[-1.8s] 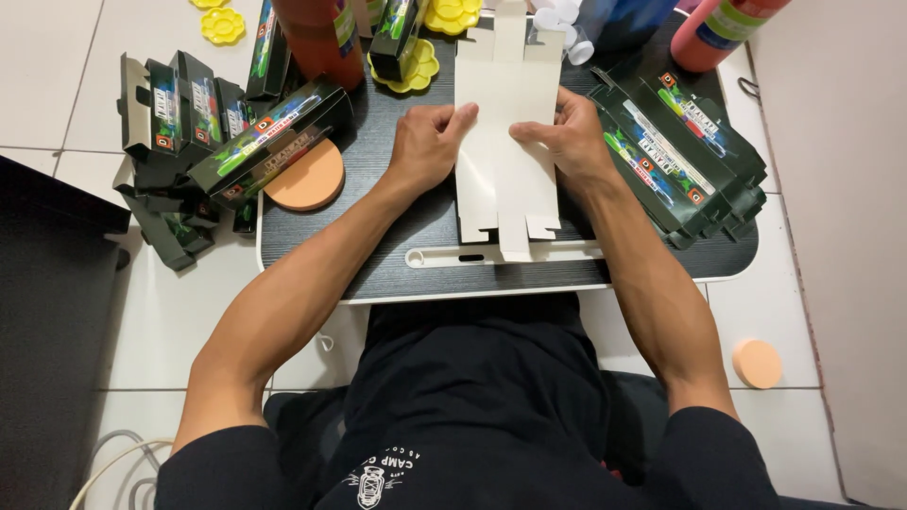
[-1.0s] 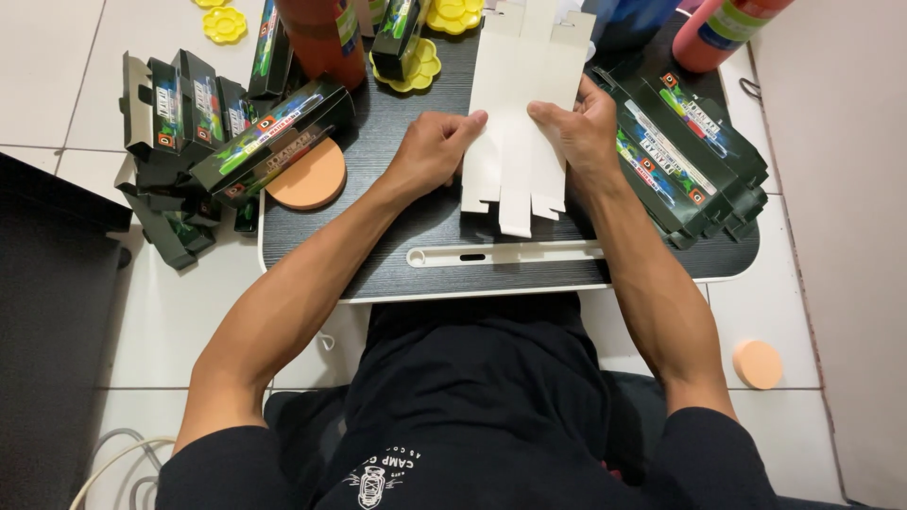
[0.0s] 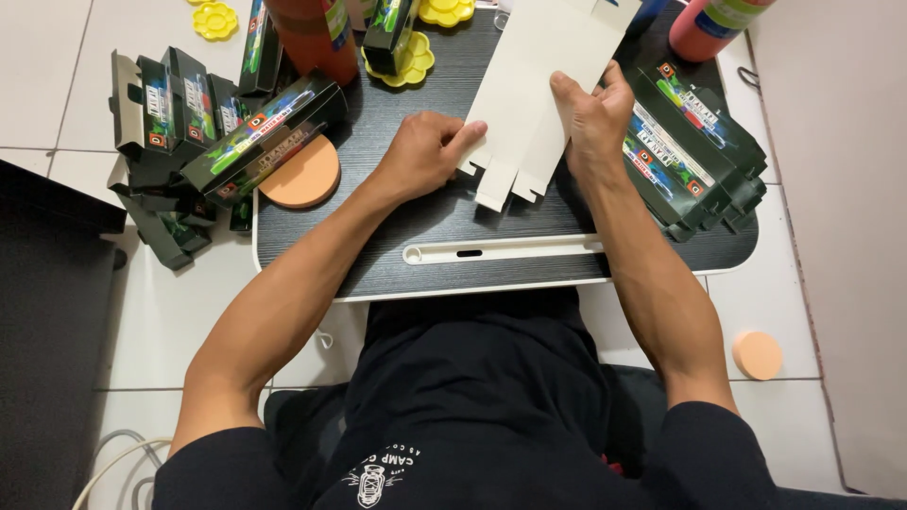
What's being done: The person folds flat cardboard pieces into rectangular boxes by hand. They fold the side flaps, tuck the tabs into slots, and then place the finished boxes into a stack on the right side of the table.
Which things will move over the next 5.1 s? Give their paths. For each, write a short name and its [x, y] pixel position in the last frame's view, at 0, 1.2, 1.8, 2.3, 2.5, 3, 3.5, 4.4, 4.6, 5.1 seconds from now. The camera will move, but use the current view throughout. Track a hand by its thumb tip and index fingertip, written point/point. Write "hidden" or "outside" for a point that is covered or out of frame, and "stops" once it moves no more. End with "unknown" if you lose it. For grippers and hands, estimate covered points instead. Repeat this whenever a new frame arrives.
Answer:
flat cardboard box blank, printed dark green with white inside: [540, 89] [586, 80] [472, 120] [477, 124] [483, 117] [483, 119] [485, 121] [483, 119] [484, 117] [495, 64]
left hand: [483, 125]/[440, 154] [495, 132]/[515, 121] [481, 180]/[471, 168] [489, 190]/[474, 178] [482, 182]/[473, 185] [474, 177]/[465, 173] [505, 205]/[482, 182] [490, 213]/[481, 167] [489, 191]/[479, 154] [491, 76]/[471, 72]
right hand: [553, 76]/[579, 56] [680, 43]/[684, 29] [525, 127]/[531, 111] [514, 178]/[517, 173] [520, 169]/[521, 171] [529, 168]/[529, 171] [534, 188]/[524, 182] [550, 184]/[540, 158] [536, 167]/[536, 157] [635, 51]/[702, 9]

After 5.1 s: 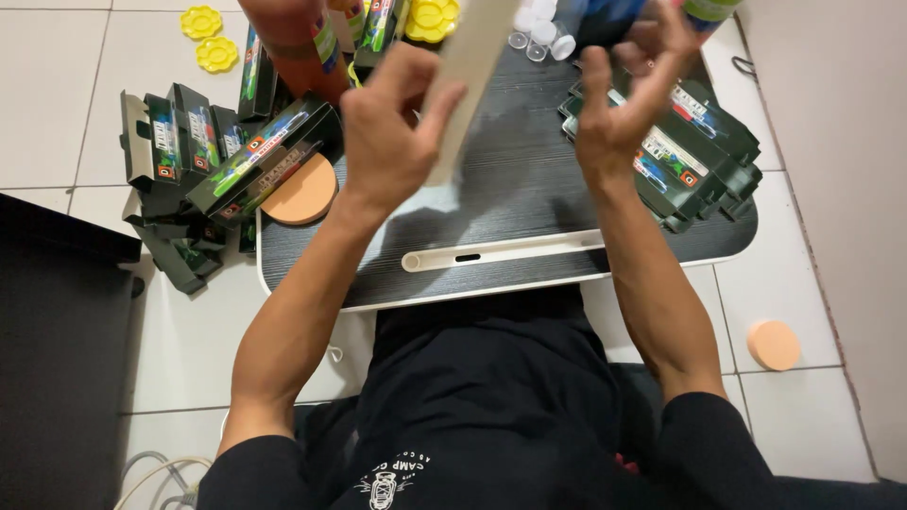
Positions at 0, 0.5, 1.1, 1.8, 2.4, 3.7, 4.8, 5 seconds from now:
flat cardboard box blank, printed dark green with white inside: [465, 74] [471, 120] [492, 153] [489, 173] [491, 174] [493, 178] stops
left hand: [462, 85]/[443, 83] [461, 127]/[452, 97] [446, 109]/[427, 90] [433, 115]/[441, 113] [443, 137]/[438, 113] [441, 114]/[438, 125] [456, 134]/[460, 113] [468, 139]/[458, 124]
right hand: [598, 50]/[657, 4] [541, 77]/[522, 65] [511, 113]/[539, 58] [497, 140]/[515, 71] [498, 139]/[509, 81] [460, 167]/[471, 129] [463, 181]/[474, 110] [463, 182]/[473, 107]

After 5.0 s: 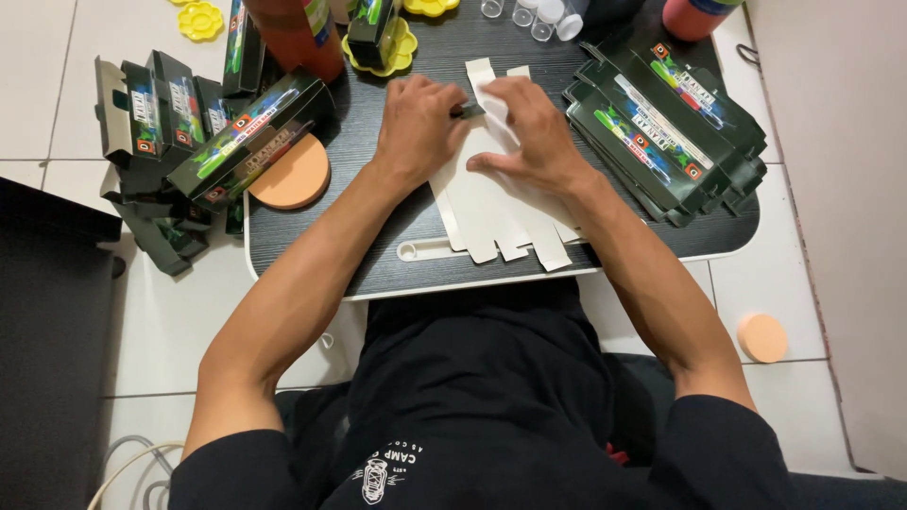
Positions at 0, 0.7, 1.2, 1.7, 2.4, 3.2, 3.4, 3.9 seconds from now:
flat cardboard box blank, printed dark green with white inside: [499, 169] [499, 170] [497, 170] [501, 171] [500, 171] [485, 187] [489, 182] [489, 178]
left hand: [474, 122]/[464, 106] [473, 122]/[459, 123] [479, 128]/[457, 109] [454, 83]/[447, 83] [474, 101]/[460, 109] [469, 104]/[455, 116] [478, 115]/[456, 121] [480, 107]/[454, 105]
right hand: [467, 168]/[481, 88] [470, 155]/[475, 122] [467, 156]/[473, 106] [468, 155]/[489, 125] [469, 151]/[483, 87] [503, 103]/[530, 48] [509, 95]/[536, 43] [516, 88]/[538, 43]

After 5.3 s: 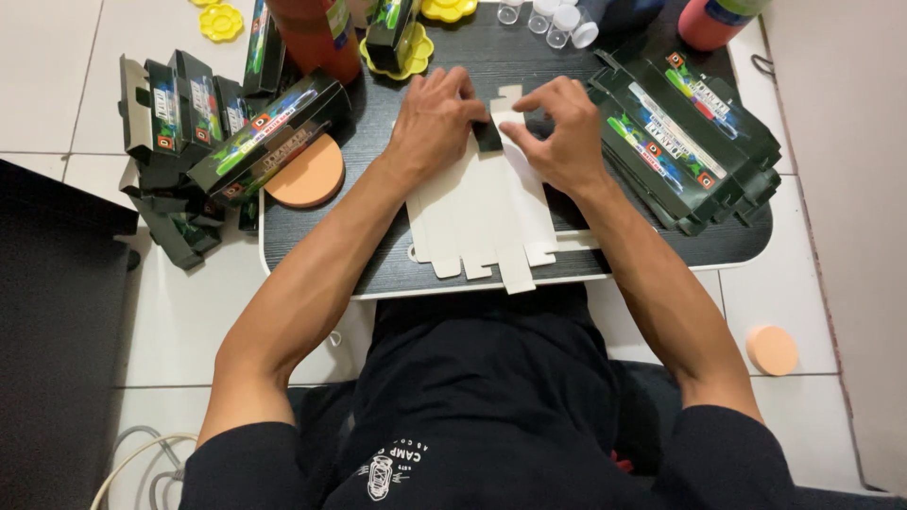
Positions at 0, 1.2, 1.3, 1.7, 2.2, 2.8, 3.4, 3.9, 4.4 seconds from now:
flat cardboard box blank, printed dark green with white inside: [476, 191] [475, 190] [476, 191] [475, 190] [479, 201] [481, 200] [483, 203] stops
left hand: [472, 112]/[489, 118] [475, 131]/[475, 123] [474, 135]/[475, 125] [489, 149]/[475, 120] [487, 92]/[471, 98] [496, 92]/[483, 74] [478, 86]/[481, 52] [504, 129]/[488, 126] [488, 130]/[489, 117]
right hand: [503, 123]/[518, 110] [493, 143]/[489, 118] [492, 143]/[490, 117] [504, 123]/[501, 97] [484, 134]/[525, 68] [497, 125]/[530, 61] [495, 128]/[512, 107] [505, 113]/[515, 102] [493, 130]/[502, 100]

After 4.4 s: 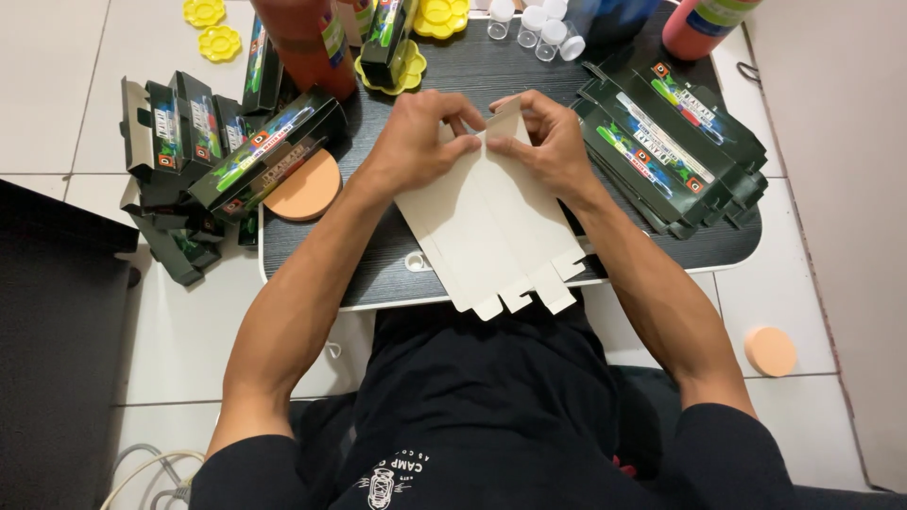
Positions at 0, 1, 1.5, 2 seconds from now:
flat cardboard box blank, printed dark green with white inside: [485, 214] [480, 202] [464, 206] [465, 205]
left hand: [481, 143]/[482, 130] [464, 134]/[464, 92] [479, 151]/[483, 124] [486, 148]/[485, 145]
right hand: [486, 142]/[493, 113] [504, 123]/[499, 114] [513, 139]/[496, 135] [502, 152]/[501, 142]

